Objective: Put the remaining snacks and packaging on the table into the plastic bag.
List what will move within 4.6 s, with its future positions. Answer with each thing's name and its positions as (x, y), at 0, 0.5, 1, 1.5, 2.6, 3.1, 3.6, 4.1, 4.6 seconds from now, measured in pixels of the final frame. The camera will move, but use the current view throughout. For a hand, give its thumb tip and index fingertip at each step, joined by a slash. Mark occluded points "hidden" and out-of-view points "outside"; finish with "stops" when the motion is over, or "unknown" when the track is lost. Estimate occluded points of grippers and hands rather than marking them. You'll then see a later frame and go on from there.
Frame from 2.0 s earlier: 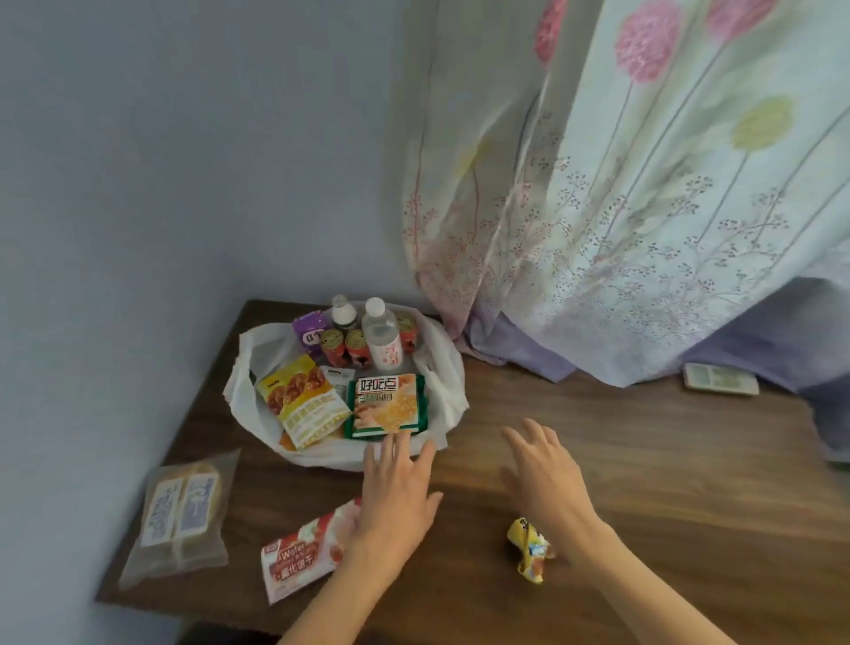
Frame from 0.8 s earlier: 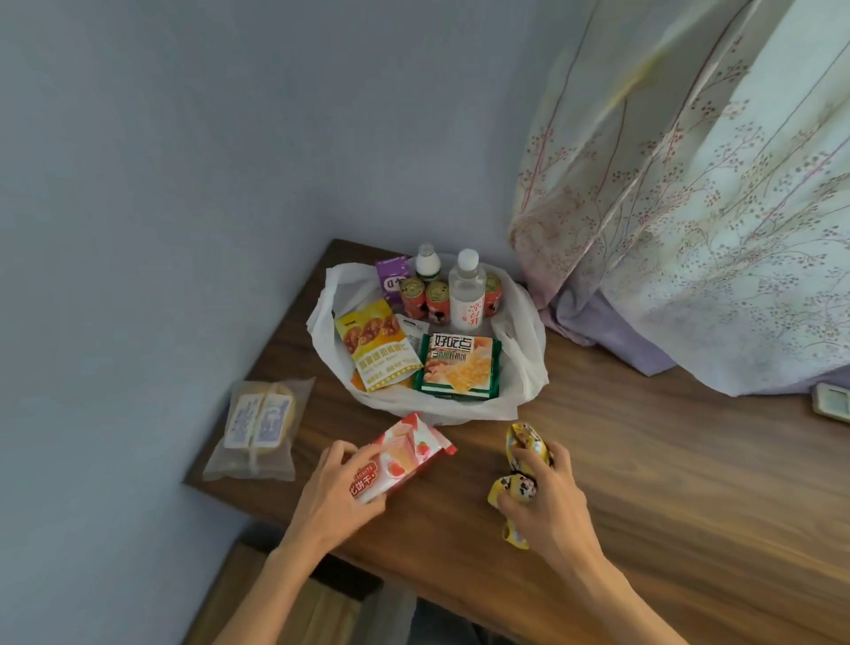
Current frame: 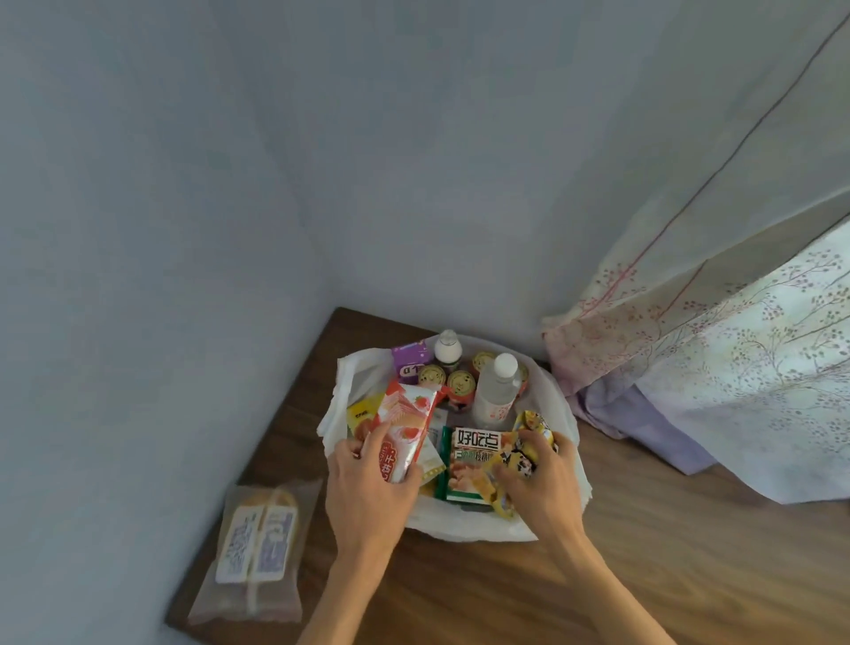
red and white strawberry wafer pack: (404, 428) (382, 407) (385, 418) (380, 432) stops
small yellow snack packets: (521, 459) (519, 428) (516, 425) (517, 434) stops
clear bag of bread with white label: (256, 548) (256, 548) (256, 548) (256, 548) (256, 548) (264, 542) (276, 559) (302, 536) (423, 456)
left hand: (423, 462)/(388, 421) (412, 424)/(373, 408) (420, 444)/(380, 407) (388, 610)/(332, 535) (222, 619)/(203, 559) (254, 561)/(247, 512) (271, 579)/(257, 542) (299, 552)/(275, 500) (416, 463)/(417, 423)
right hand: (498, 462)/(521, 431) (491, 437)/(513, 415) (489, 438)/(507, 413) (483, 580)/(481, 520) (274, 622)/(280, 560) (318, 555)/(329, 507) (332, 555)/(340, 505) (404, 524)/(398, 475) (614, 548)/(611, 526)

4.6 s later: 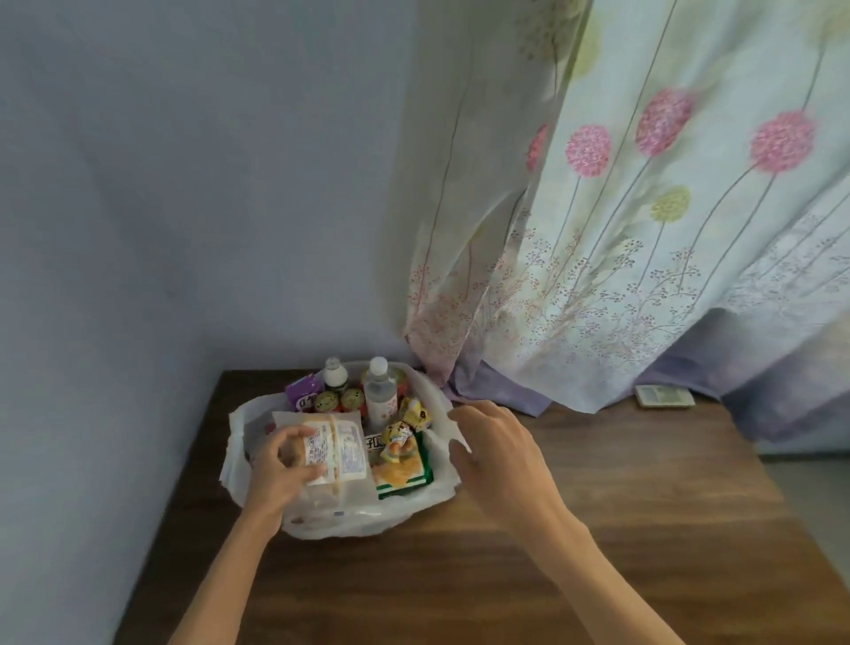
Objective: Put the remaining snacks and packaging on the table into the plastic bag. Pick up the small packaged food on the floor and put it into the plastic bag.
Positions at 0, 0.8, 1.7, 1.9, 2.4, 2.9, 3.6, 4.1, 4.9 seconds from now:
clear bag of bread with white label: (329, 459) (344, 448) (375, 499) hidden hidden hidden hidden hidden hidden
left hand: (325, 469)/(318, 434) (332, 461)/(327, 441) (528, 379)/(539, 302) (684, 408)/(704, 317) outside outside outside outside outside
right hand: (458, 440)/(455, 430) (480, 437)/(476, 416) (595, 403)/(604, 355) (750, 422)/(767, 346) outside unknown

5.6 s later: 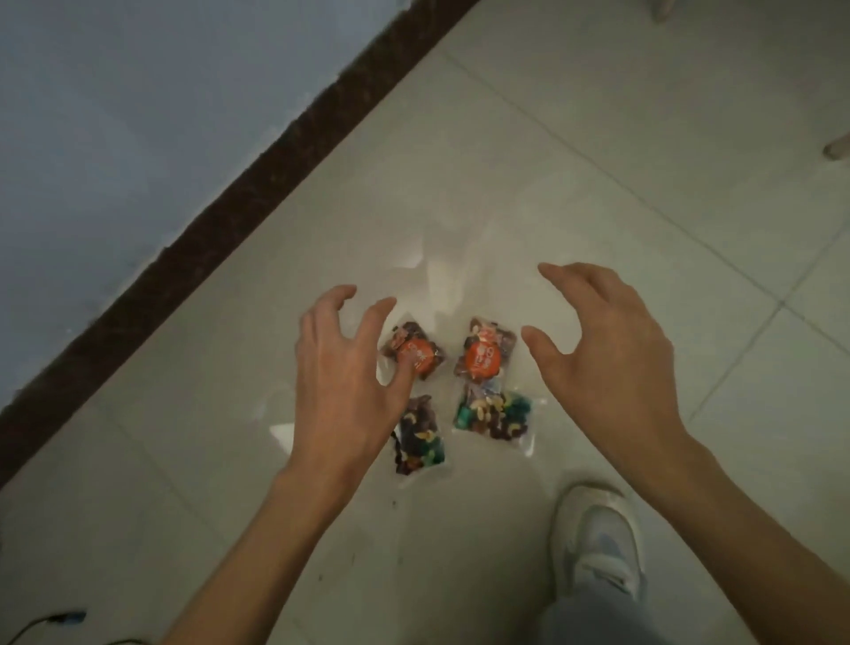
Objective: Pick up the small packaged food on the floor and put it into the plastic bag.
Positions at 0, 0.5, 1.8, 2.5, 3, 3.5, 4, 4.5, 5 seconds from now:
left hand: (412, 352)/(387, 300) (408, 376)/(393, 345) (438, 359)/(423, 319) unknown
right hand: (529, 325)/(548, 266) (495, 363)/(504, 335) (482, 348)/(494, 310) unknown

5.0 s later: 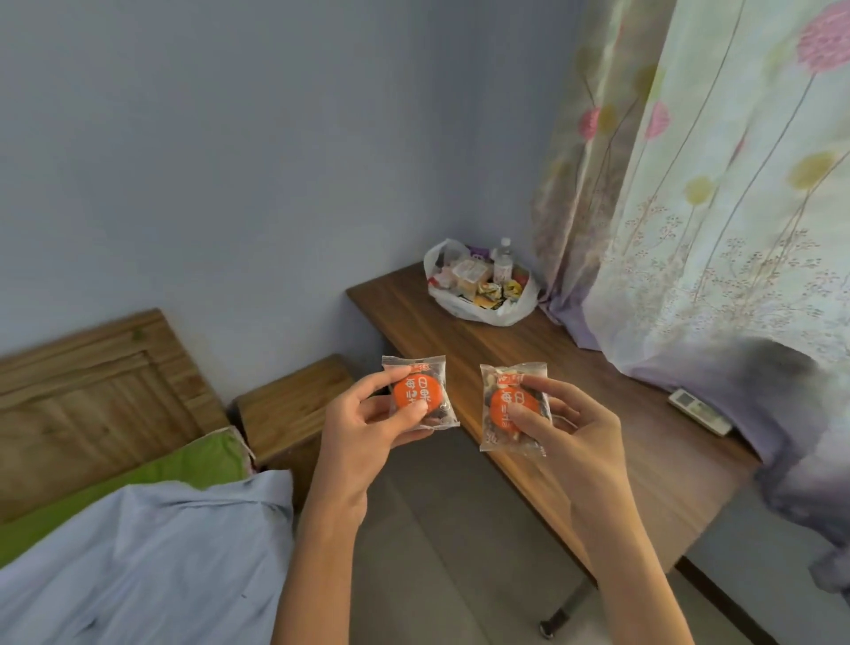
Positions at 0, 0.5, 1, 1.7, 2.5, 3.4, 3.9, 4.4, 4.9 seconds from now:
nut packet with orange label: (418, 392) (379, 306) (386, 230) (448, 223) (482, 258) hidden hidden hidden hidden
nut packet with orange label: (513, 407) (444, 314) (437, 245) (481, 247) (488, 273) (475, 237) hidden hidden hidden
left hand: (429, 401)/(412, 367) (387, 308)/(373, 289) (392, 232)/(381, 218) (449, 230)/(451, 215) (482, 262)/(488, 252) (467, 234)/(484, 221) (504, 234)/(526, 213) (531, 472)/(590, 476) outside
right hand: (507, 409)/(521, 378) (439, 310)/(448, 288) (435, 236)/(443, 224) (484, 246)/(489, 238) (492, 280)/(493, 263) (477, 239)/(486, 239) (502, 244)/(527, 227) (507, 499)/(568, 528) outside

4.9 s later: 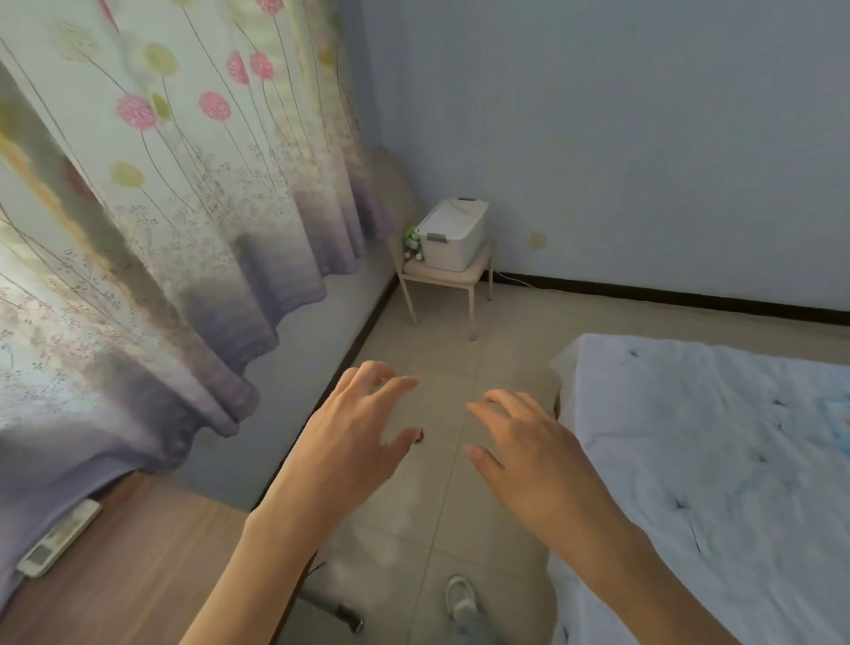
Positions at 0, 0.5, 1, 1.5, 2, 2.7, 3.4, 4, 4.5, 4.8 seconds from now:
clear and green mixed nut packet: (393, 446) (393, 446) (393, 446) (393, 446) (392, 451) (376, 400) (292, 186) (246, 238) (142, 509) outside
clear and green mixed nut packet: (420, 435) (420, 435) (420, 435) (420, 435) (411, 435) (404, 397) (327, 179) (286, 218) (202, 382) (77, 632)
left hand: (422, 424)/(417, 370) (382, 301)/(376, 277) (384, 339)/(380, 330) (386, 387)/(376, 381) (399, 450)/(388, 445) (385, 402)/(376, 393) (304, 194)/(286, 180) (253, 235)/(230, 229) (142, 479)/(81, 494) outside
right hand: (464, 432)/(465, 392) (448, 307)/(445, 292) (429, 333)/(426, 331) (422, 381)/(418, 374) (415, 433)/(406, 425) (399, 399)/(397, 391) (320, 177)/(315, 173) (277, 219)/(270, 212) (188, 388)/(168, 382) (84, 634)/outside

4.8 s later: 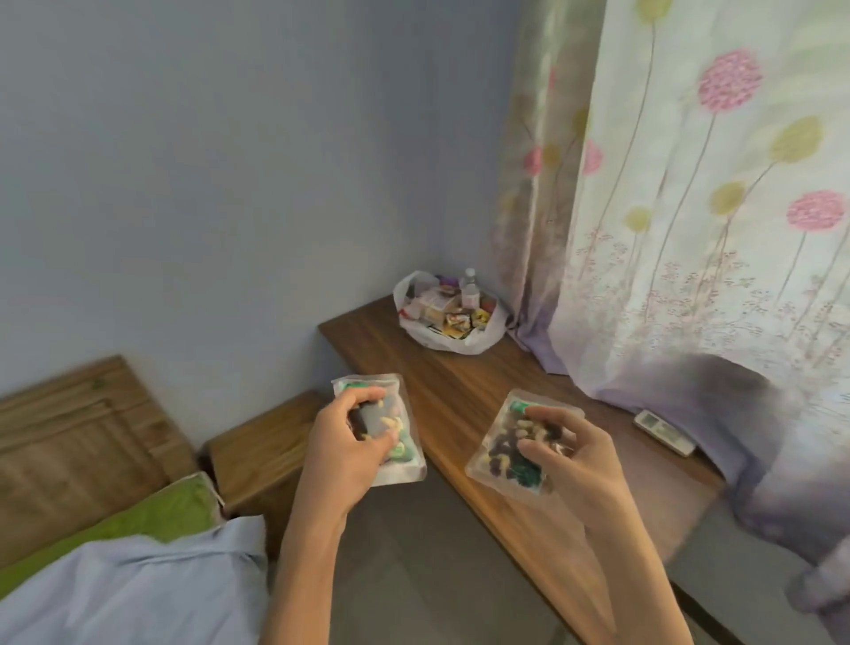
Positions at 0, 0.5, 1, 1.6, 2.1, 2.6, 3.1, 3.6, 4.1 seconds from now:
clear and green mixed nut packet: (380, 428) (262, 465) (210, 347) (290, 279) (377, 232) (398, 253) (419, 272) (428, 288) (428, 292)
clear and green mixed nut packet: (521, 447) (388, 424) (320, 330) (366, 289) (428, 269) (429, 282) (436, 294) stops
left hand: (396, 430)/(390, 390) (279, 467)/(266, 427) (231, 350)/(204, 320) (304, 288)/(293, 263) (388, 236)/(385, 220) (407, 260)/(408, 247) (420, 283)/(425, 272) (426, 297)/(432, 287) (428, 302)/(433, 291)
right hand: (522, 450)/(521, 419) (382, 418)/(382, 392) (315, 322)/(319, 305) (364, 282)/(368, 266) (427, 268)/(433, 257) (426, 283)/(435, 276) (432, 296)/(444, 291) (431, 306)/(452, 302) (434, 300)/(457, 294)

